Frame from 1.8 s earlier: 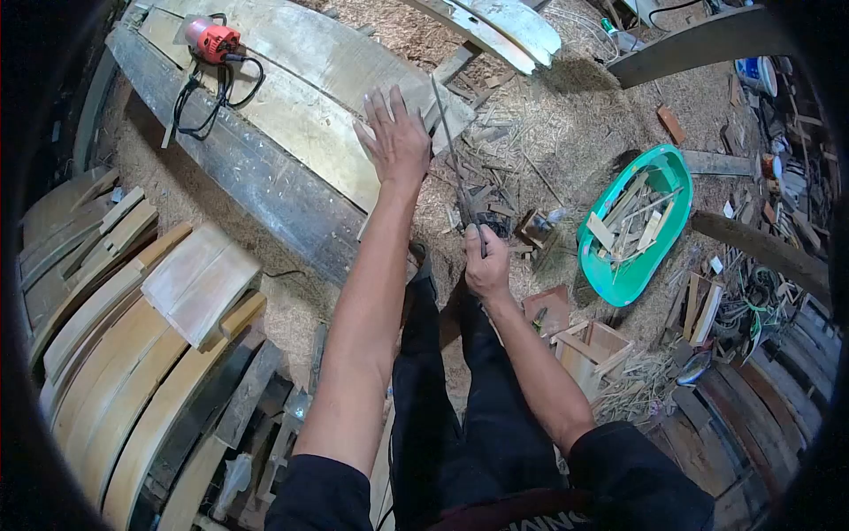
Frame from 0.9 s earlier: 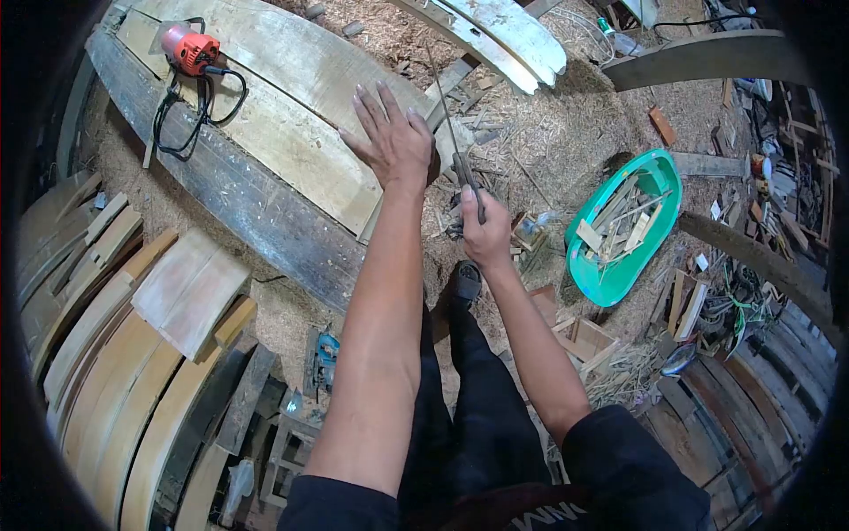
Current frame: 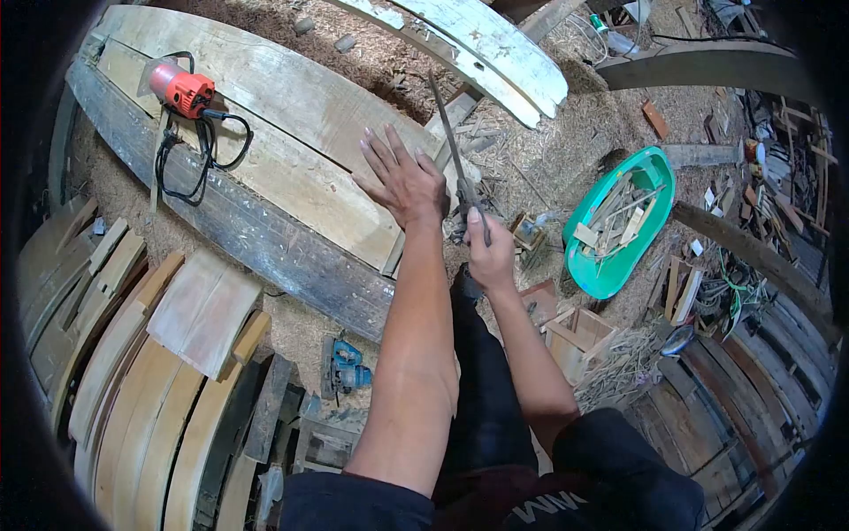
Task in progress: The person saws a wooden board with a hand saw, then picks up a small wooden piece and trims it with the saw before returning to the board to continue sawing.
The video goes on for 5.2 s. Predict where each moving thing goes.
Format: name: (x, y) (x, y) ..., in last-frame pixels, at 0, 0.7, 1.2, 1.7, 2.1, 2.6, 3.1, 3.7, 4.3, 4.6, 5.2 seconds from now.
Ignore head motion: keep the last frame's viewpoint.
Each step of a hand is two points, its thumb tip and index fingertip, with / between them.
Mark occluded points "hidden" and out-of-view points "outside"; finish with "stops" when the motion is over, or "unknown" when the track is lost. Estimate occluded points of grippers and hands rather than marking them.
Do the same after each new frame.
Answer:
hand saw: (460, 173) (478, 203) (459, 207) (459, 200) (455, 178) (444, 156) (444, 146) (442, 157) (445, 146) (466, 177) (465, 176)
left hand: (418, 151)/(386, 126) (416, 149)/(382, 124) (393, 134)/(344, 130) (393, 131)/(343, 126) (395, 133)/(343, 126) (395, 131)/(346, 123) (395, 131)/(343, 125) (433, 168)/(424, 136) (425, 150)/(419, 114) stops
right hand: (475, 224)/(470, 241) (487, 249)/(486, 269) (473, 257)/(481, 268) (473, 251)/(478, 267) (472, 230)/(474, 253) (455, 200)/(459, 219) (454, 187)/(458, 211) (462, 188)/(460, 201) (461, 186)/(465, 195) (485, 227)/(488, 236) (488, 226)/(492, 241)

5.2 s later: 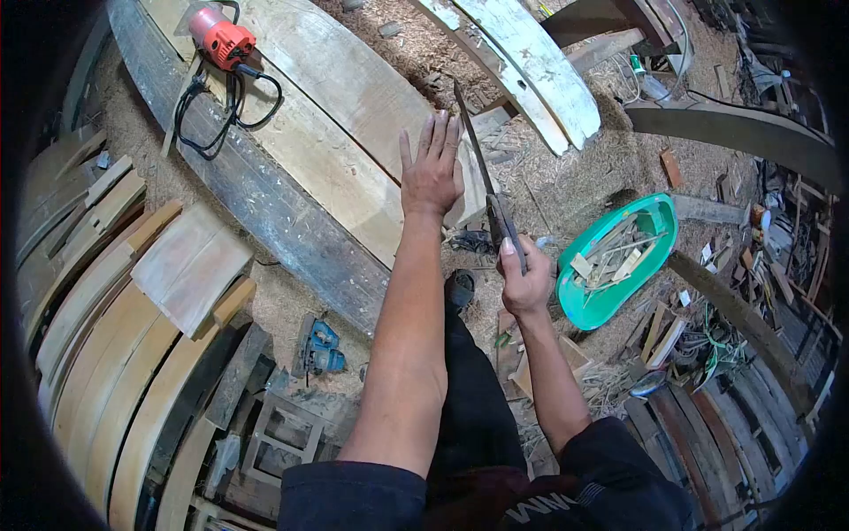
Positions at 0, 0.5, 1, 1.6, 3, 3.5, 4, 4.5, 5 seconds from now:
hand saw: (490, 189) (484, 166) (484, 171) (488, 153) (492, 183) (491, 204) (489, 187) (481, 162) (482, 162)
right hand: (502, 242)/(502, 257) (499, 214)/(501, 236) (499, 222)/(497, 237) (500, 208)/(498, 222) (506, 237)/(506, 257) (502, 262)/(506, 277) (499, 242)/(498, 255) (493, 216)/(492, 232) (492, 212)/(488, 227)

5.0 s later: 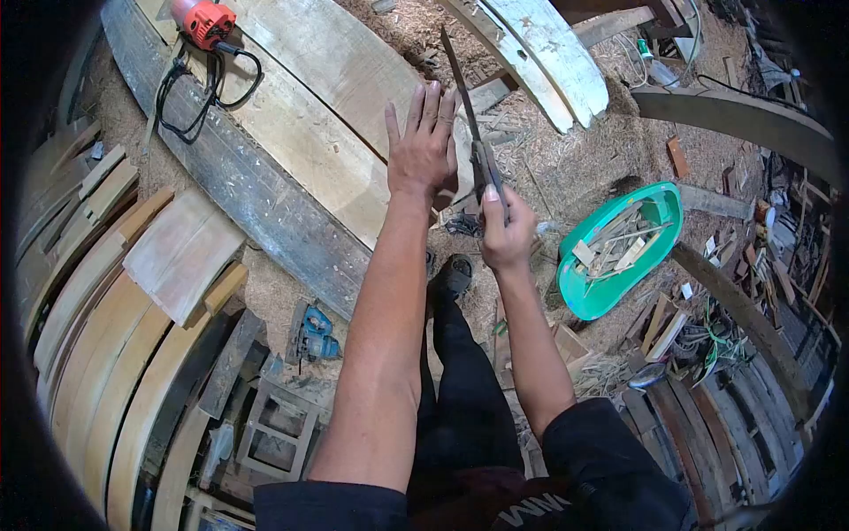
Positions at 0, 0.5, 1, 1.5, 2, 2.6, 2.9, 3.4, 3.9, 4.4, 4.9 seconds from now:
hand saw: (476, 135) (490, 138) (492, 178) (483, 164) (477, 142) (478, 146) (480, 135) (471, 135) (473, 158) (481, 118) (498, 142)
left hand: (447, 133)/(451, 90) (446, 133)/(450, 92) (445, 132)/(452, 89) (445, 133)/(451, 90) (446, 133)/(450, 93) (445, 131)/(450, 91) (446, 129)/(454, 86) (437, 107)/(395, 75) (421, 100)/(376, 78) stops
right hand: (486, 191)/(483, 209) (503, 205)/(499, 222) (498, 244)/(497, 258) (493, 226)/(492, 243) (488, 208)/(485, 220) (489, 205)/(487, 219) (489, 190)/(487, 208) (463, 194)/(471, 190) (476, 207)/(484, 226) (488, 167)/(496, 192) (506, 201)/(511, 222)

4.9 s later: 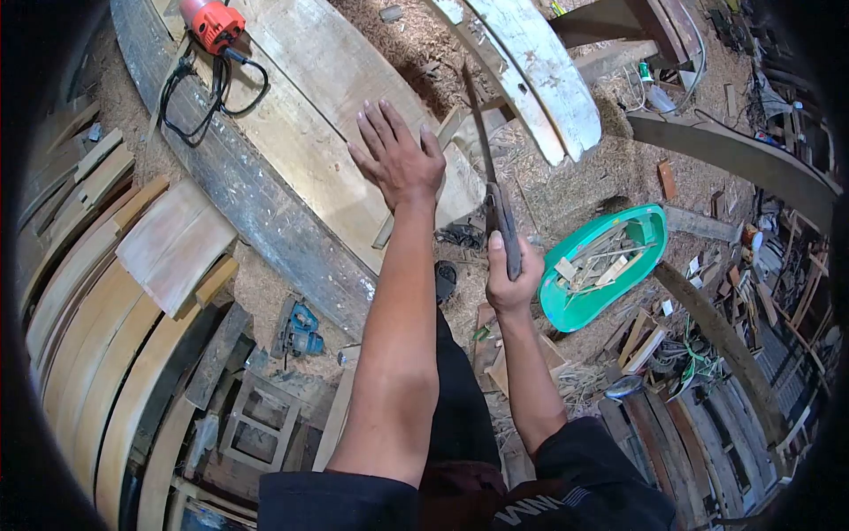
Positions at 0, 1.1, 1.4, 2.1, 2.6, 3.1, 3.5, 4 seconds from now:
hand saw: (491, 179) (469, 236) (479, 247) (467, 260) (458, 258) (460, 264) (463, 249) (464, 267)
left hand: (423, 128)/(380, 102) (434, 207)/(441, 174) (429, 217)/(451, 187) (422, 232)/(448, 208) (426, 235)/(452, 209) (427, 235)/(451, 207) stops
right hand: (493, 235)/(496, 253) (469, 288)/(467, 292) (479, 297)/(476, 301) (462, 312)/(457, 315) (447, 305)/(443, 313) (454, 308)/(450, 315) (458, 296)/(452, 302) (459, 307)/(453, 310)

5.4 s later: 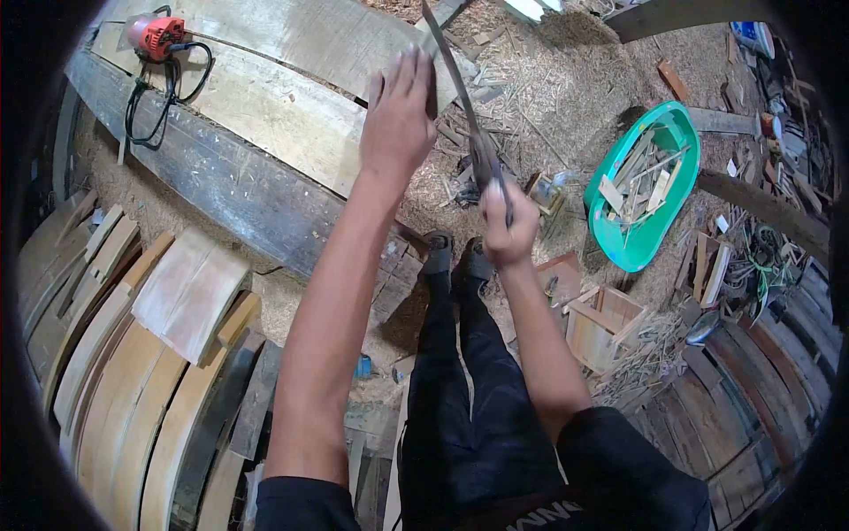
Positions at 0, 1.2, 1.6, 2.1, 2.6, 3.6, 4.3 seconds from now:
hand saw: (472, 126) (471, 101) (471, 68) (461, 85) (475, 101) (479, 100) (467, 38)
left hand: (421, 102)/(422, 49) (436, 79)/(408, 36) (445, 83)/(433, 41) (387, 58)/(337, 50) (383, 52)/(332, 47) (395, 50)/(352, 29) (394, 53)/(352, 29)
right hand: (488, 189)/(484, 203) (498, 161)/(502, 182) (499, 123)/(496, 144) (482, 142)/(484, 164) (503, 157)/(504, 182) (511, 167)/(516, 195) (495, 91)/(494, 122)

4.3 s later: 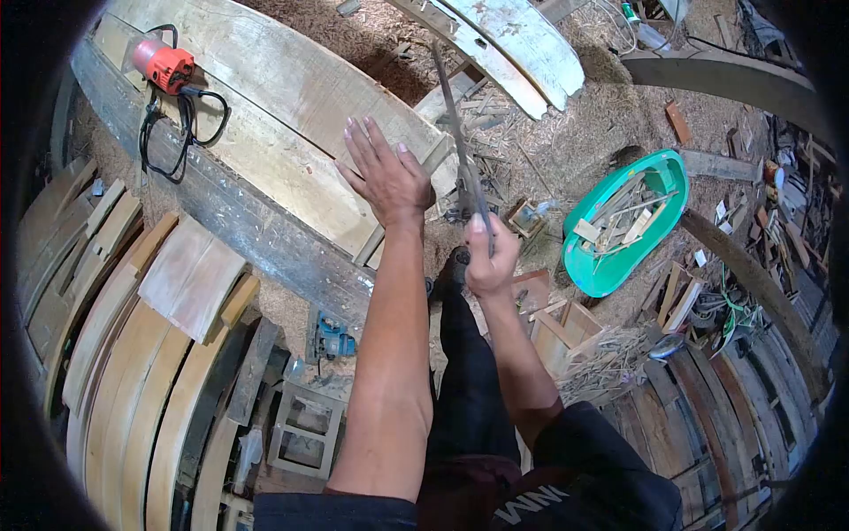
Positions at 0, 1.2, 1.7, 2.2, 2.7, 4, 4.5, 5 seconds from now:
hand saw: (464, 159) (455, 205) (456, 203) (455, 224) (454, 190) (454, 190) (455, 174) (456, 173)
right hand: (476, 225)/(471, 241) (457, 276)/(461, 291) (457, 268)/(458, 278) (456, 280)/(454, 288) (457, 250)/(454, 262) (459, 250)/(454, 266) (461, 238)/(456, 259) (459, 236)/(453, 252)

